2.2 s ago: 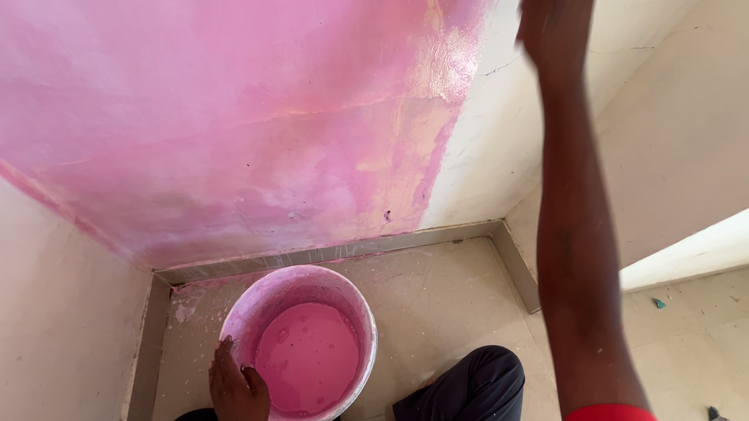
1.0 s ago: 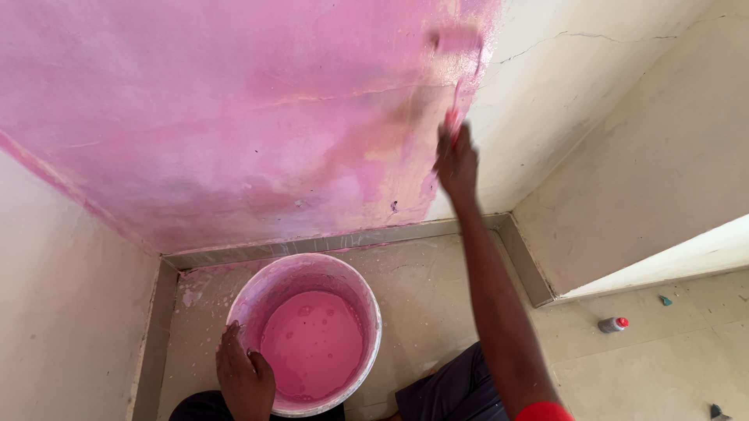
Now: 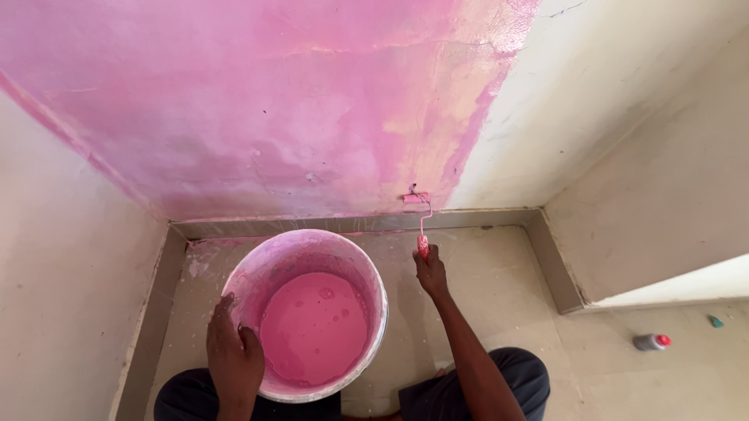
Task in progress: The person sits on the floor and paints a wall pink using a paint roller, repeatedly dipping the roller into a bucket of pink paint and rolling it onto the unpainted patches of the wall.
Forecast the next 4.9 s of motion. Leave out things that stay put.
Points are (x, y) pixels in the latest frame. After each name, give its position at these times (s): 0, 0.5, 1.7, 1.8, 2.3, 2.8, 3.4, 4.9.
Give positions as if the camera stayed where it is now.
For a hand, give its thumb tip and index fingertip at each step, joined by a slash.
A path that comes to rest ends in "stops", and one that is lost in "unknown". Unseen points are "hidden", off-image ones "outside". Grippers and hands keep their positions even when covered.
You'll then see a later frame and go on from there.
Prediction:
small paint roller with red handle: (423, 221) (415, 185) (404, 157) (409, 136) (414, 36) (337, 123) (329, 139) (225, 142)
left hand: (241, 328)/(229, 297) (244, 321)/(229, 291) (409, 182)/(400, 194) (416, 167)/(407, 177) (411, 78)/(398, 83) (308, 154)/(291, 145) (300, 162)/(288, 157) (198, 177)/(178, 172)
right hand: (414, 249)/(422, 249) (413, 227)/(421, 208) (426, 315)/(428, 299) (421, 315)/(420, 302) (420, 311)/(420, 303) (418, 311)/(416, 305) stops

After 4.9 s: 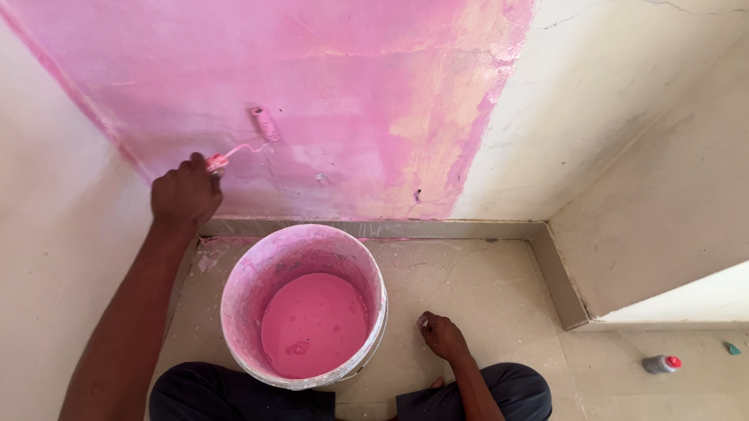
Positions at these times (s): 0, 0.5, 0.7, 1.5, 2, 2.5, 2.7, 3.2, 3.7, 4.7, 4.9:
small paint roller with red handle: (243, 145) (398, 122) (352, 122) (357, 108) (269, 125) (156, 139) (229, 140) (349, 155) (134, 154) (413, 171) (361, 160)
left hand: (216, 176)/(197, 171) (364, 147)/(351, 138) (320, 146)/(306, 136) (328, 131)/(313, 128) (239, 149)/(227, 142) (132, 174)/(106, 176) (200, 162)/(184, 159) (320, 175)/(308, 162) (123, 182)/(99, 190) (381, 189)/(380, 178) (329, 179)/(324, 171)
right hand: (422, 327)/(421, 323) (428, 330)/(428, 326) stops

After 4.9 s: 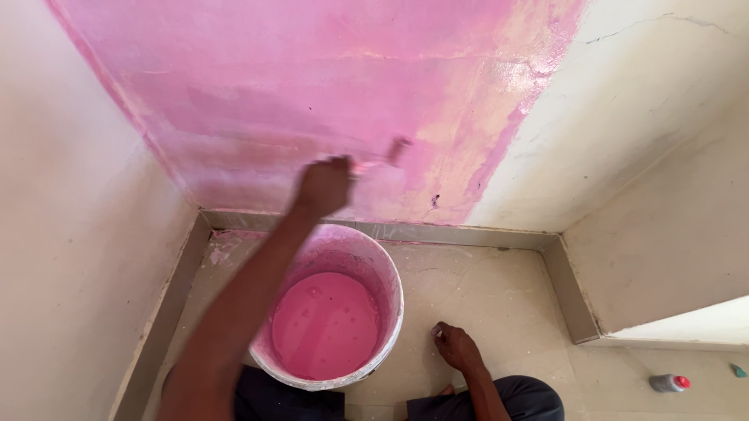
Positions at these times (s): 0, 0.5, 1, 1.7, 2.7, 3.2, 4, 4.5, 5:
small paint roller with red handle: (378, 161) (254, 152) (424, 156) (196, 168) (266, 177) (197, 147) (204, 52) (209, 7) (264, 71)
left hand: (345, 179)/(340, 170) (230, 176)/(208, 169) (391, 173)/(383, 164) (177, 197)/(157, 196) (240, 198)/(228, 187) (193, 176)/(183, 187) (215, 93)/(226, 109) (212, 24)/(222, 54) (266, 100)/(273, 123)

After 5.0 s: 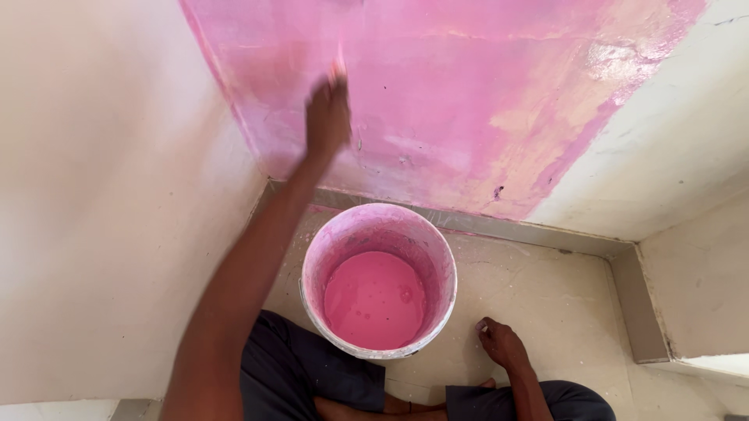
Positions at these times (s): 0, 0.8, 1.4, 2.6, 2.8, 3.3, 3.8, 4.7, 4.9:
small paint roller with red handle: (341, 49) (395, 45) (447, 40) (518, 107) (556, 78) (511, 190) (580, 74) (604, 51) (574, 84)
white bucket of pink paint: (379, 281) (379, 281) (379, 281) (376, 280) (372, 282) (364, 287) (360, 286) (373, 284) (374, 284)
left hand: (340, 78)/(343, 101) outside (443, 48)/(447, 100) (360, 197)/(342, 201) (353, 196)/(342, 197) (348, 210)/(344, 203) (345, 211)/(338, 196) (359, 211)/(353, 206) (358, 213)/(352, 205)
right hand: (480, 332)/(479, 326) (485, 317)/(485, 310) (438, 155)/(447, 103) (500, 162)/(524, 145) (534, 144)/(555, 128) (491, 230)/(509, 229) (547, 137)/(567, 140) (577, 110)/(585, 119) (548, 139)/(549, 143)

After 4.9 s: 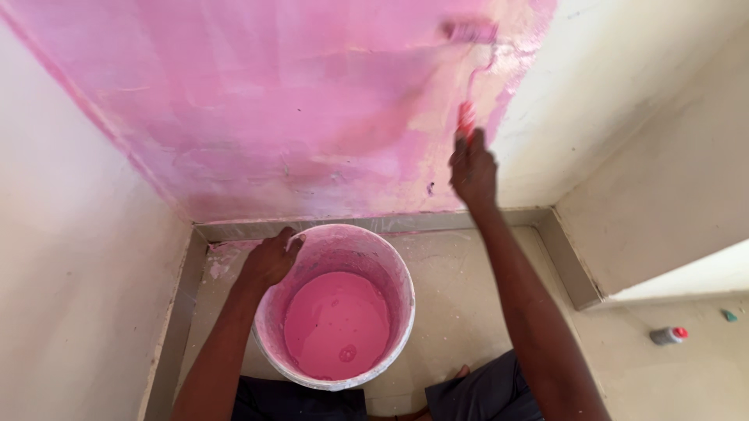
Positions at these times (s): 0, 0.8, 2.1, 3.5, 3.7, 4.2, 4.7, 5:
small paint roller with red handle: (472, 80) (485, 46) (446, 164) (428, 159) (435, 98) (420, 152) (405, 218) (406, 232)
right hand: (462, 133)/(464, 135) (478, 99)/(484, 103) (439, 207)/(448, 204) (421, 198)/(428, 202) (426, 140)/(423, 148) (411, 189)/(413, 197) (400, 243)/(402, 248) (403, 257)/(403, 261)

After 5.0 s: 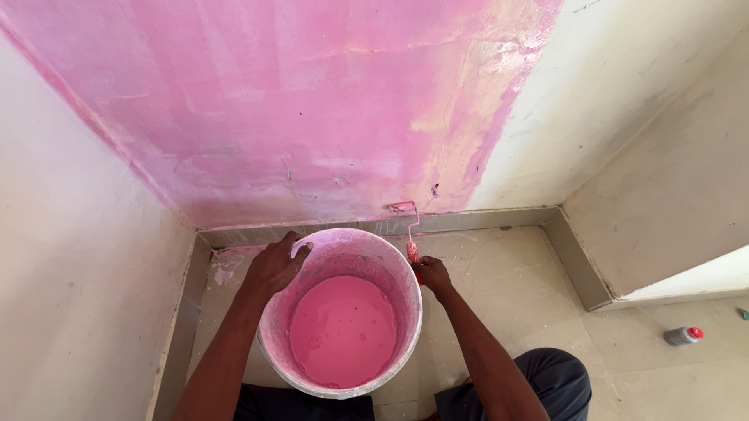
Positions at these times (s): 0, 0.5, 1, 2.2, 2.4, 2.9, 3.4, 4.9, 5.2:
small paint roller with red handle: (411, 234) (405, 187) (409, 129) (372, 177) (411, 229) (417, 216) (477, 105) (456, 178) (441, 213)
right hand: (408, 259)/(408, 263) (399, 218)/(403, 222) (397, 172)/(402, 176) (380, 214)/(391, 208) (407, 256)/(422, 260) (405, 239)/(404, 243) (458, 145)/(461, 155) (446, 206)/(445, 208) (434, 233)/(433, 238)

